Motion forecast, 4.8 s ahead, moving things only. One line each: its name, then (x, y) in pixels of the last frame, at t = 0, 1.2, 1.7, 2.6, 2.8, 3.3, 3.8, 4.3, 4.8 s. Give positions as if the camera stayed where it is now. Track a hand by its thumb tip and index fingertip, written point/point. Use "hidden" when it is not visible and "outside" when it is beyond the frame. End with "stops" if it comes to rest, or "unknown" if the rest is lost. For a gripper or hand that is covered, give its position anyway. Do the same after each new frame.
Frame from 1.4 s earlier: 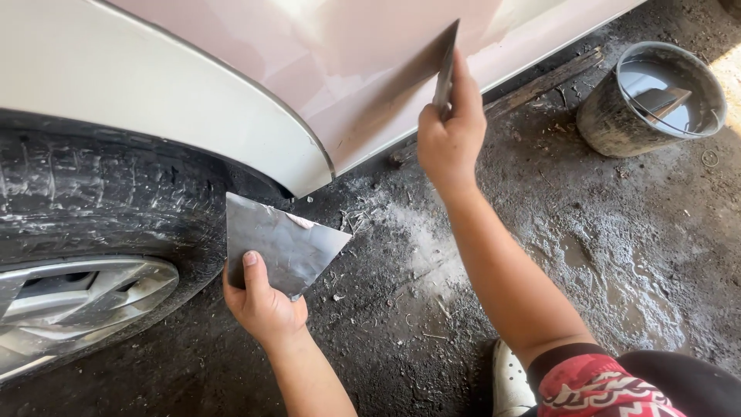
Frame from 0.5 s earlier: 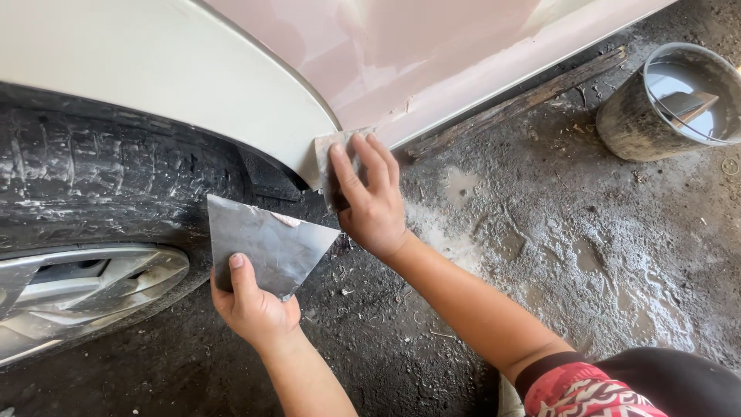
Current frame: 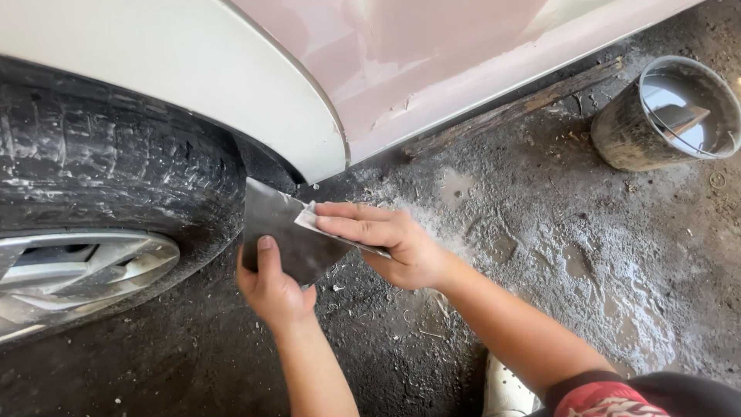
large trapezoid metal putty scraper: (288, 234) (305, 220) (296, 226) (311, 228) (312, 229) (319, 223) stops
small rectangular metal putty scraper: (337, 234) (443, 128) (388, 143) (474, 75) (471, 75) (471, 99) (450, 88) (449, 89) (447, 110)
left hand: (266, 242)/(266, 227) (276, 229)/(269, 215) (266, 233)/(270, 220) (287, 233)/(285, 218) stops
right hand: (371, 253)/(320, 223) (431, 163)/(435, 126) (377, 172)/(384, 136) (450, 104)/(477, 63) (450, 103)/(472, 63) (461, 122)/(476, 86) (428, 121)/(444, 83) (426, 120)/(440, 81) (432, 139)/(445, 103)

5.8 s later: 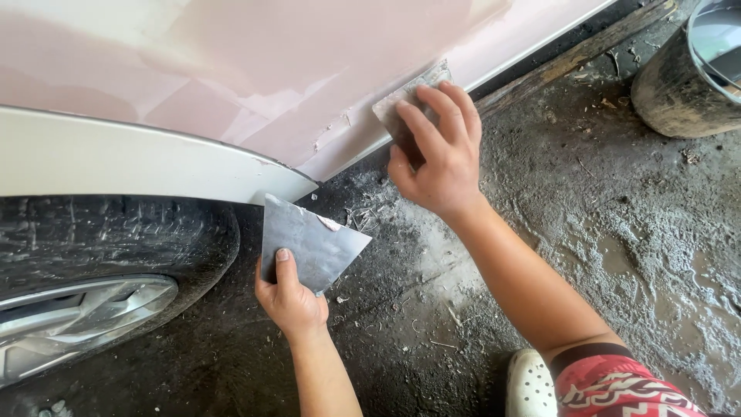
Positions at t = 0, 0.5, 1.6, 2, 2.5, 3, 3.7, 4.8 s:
large trapezoid metal putty scraper: (309, 242) (305, 245) (303, 246) (304, 243) (299, 247) (300, 247) (284, 249) (272, 252)
small rectangular metal putty scraper: (416, 110) (403, 100) (395, 108) (392, 112) (388, 113) (382, 118) (339, 166) (336, 176)
left hand: (280, 253)/(284, 238) (278, 257)/(281, 242) (274, 255)/(276, 238) (274, 254)/(278, 240) (269, 257)/(273, 239) (271, 258)/(274, 241) (257, 261)/(258, 243) (243, 266)/(246, 249)
right hand: (404, 148)/(405, 105) (387, 137)/(383, 100) (382, 143)/(373, 108) (381, 152)/(370, 112) (379, 150)/(362, 113) (373, 151)/(351, 122) (336, 199)/(348, 146) (341, 209)/(340, 155)

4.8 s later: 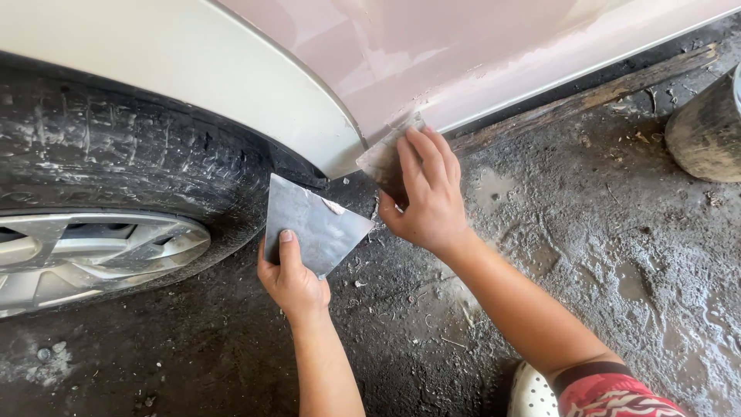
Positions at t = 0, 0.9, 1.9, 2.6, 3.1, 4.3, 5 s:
large trapezoid metal putty scraper: (311, 225) (313, 227) (328, 220) (309, 219) (304, 218) (265, 244) (346, 241)
small rectangular metal putty scraper: (394, 159) (395, 144) (419, 173) (414, 152) hidden (350, 153) (392, 188)
left hand: (284, 233)/(285, 218) (285, 236)/(291, 225) (295, 226)/(294, 209) (282, 228)/(281, 212) (277, 226)/(276, 213) (240, 256)/(233, 239) (300, 234)/(301, 213)
right hand: (388, 192)/(404, 138) (388, 177)/(399, 126) (432, 203)/(413, 167) (449, 178)/(427, 129) (400, 167)/(387, 141) (368, 147)/(366, 135) (405, 190)/(389, 167)

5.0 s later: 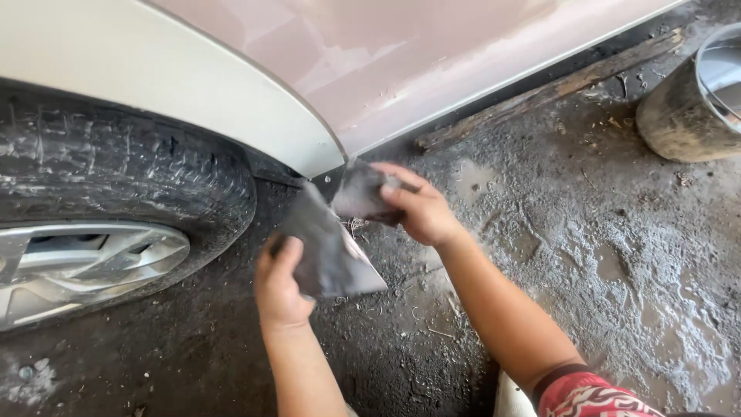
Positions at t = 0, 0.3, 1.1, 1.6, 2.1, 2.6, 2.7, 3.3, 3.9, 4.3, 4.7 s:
large trapezoid metal putty scraper: (324, 250) (343, 253) (306, 260) (302, 260) (296, 256) (296, 255) (297, 255) (297, 253) (281, 254) stops
small rectangular metal putty scraper: (368, 193) (365, 189) (313, 211) (308, 213) (304, 209) (305, 211) (306, 209) (306, 208) (290, 211) stops
left hand: (276, 246)/(277, 223) (320, 242)/(329, 221) (278, 257)/(287, 239) (274, 259)/(280, 238) (268, 255)/(273, 234) (268, 255)/(275, 235) (269, 254)/(275, 235) (269, 252)/(273, 233) (251, 254)/(255, 230) stops
right hand: (382, 195)/(365, 172) (390, 184)/(370, 162) (404, 126)/(438, 70) (373, 161)/(388, 105) (361, 176)/(352, 152) (390, 102)/(390, 140) (385, 109)/(385, 146) (413, 114)/(451, 76) (388, 143)/(376, 143) (331, 173)/(320, 175) (348, 140)/(338, 151)

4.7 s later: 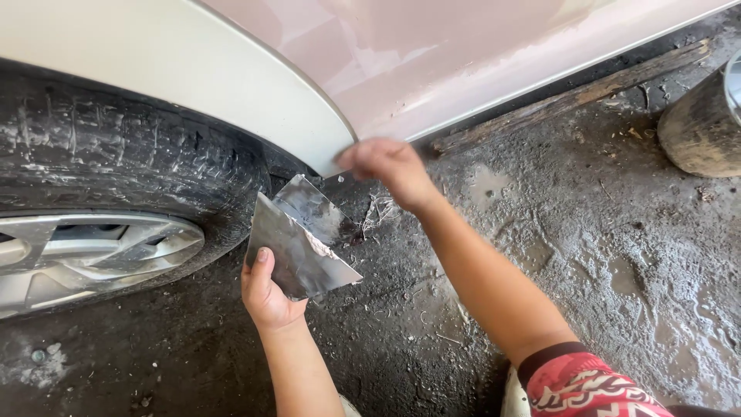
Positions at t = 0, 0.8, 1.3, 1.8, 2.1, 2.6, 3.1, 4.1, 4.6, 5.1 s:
large trapezoid metal putty scraper: (294, 251) (299, 255) (274, 269) (275, 264) (278, 264) (293, 258) (300, 255) (283, 270) (246, 321) (248, 295)
small rectangular metal putty scraper: (307, 211) (316, 216) (289, 229) (288, 224) (292, 224) (308, 221) (314, 219) (296, 230) (258, 281) (265, 253)
left hand: (265, 251)/(271, 225) (272, 251)/(279, 224) (242, 268)/(248, 236) (242, 265)/(247, 234) (247, 263)/(252, 230) (265, 255)/(269, 221) (273, 253)/(277, 222) (254, 268)/(258, 235) (210, 325)/(213, 285) (207, 298)/(213, 262)
right hand: (367, 142)/(355, 152) (361, 143)/(413, 95) (316, 181)/(339, 123) (331, 211)/(317, 151) (340, 165)/(367, 115) (431, 117)/(427, 87) (419, 86)/(480, 57) (558, 37)/(599, 15) (377, 120)/(431, 80) (362, 119)/(487, 64)

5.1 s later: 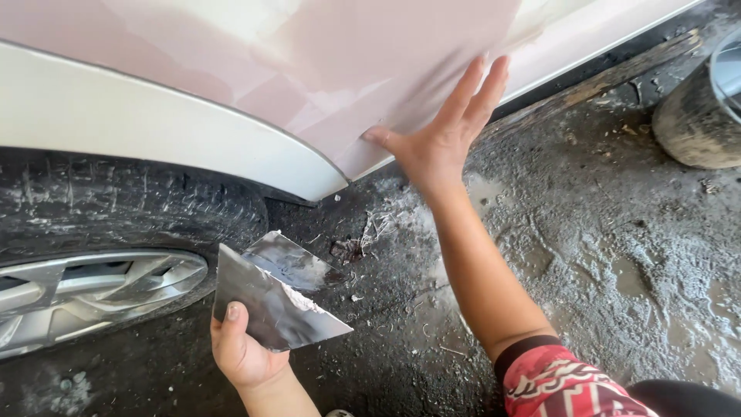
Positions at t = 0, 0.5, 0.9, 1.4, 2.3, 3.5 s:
large trapezoid metal putty scraper: (272, 305) (282, 283) (286, 281) (297, 279) (298, 275) (307, 265)
small rectangular metal putty scraper: (286, 264) (297, 245) (305, 244) (316, 241) (315, 238) (324, 230)
left hand: (235, 308)/(239, 274) (249, 286)/(255, 254) (253, 280)/(259, 252) (262, 276)/(269, 246) (264, 275)/(271, 248) (278, 263)/(282, 237)
right hand: (371, 131)/(486, 71) (399, 113)/(506, 41) (462, 90)/(523, 62) (405, 137)/(423, 89) (357, 179)/(352, 133) (419, 124)/(439, 85)

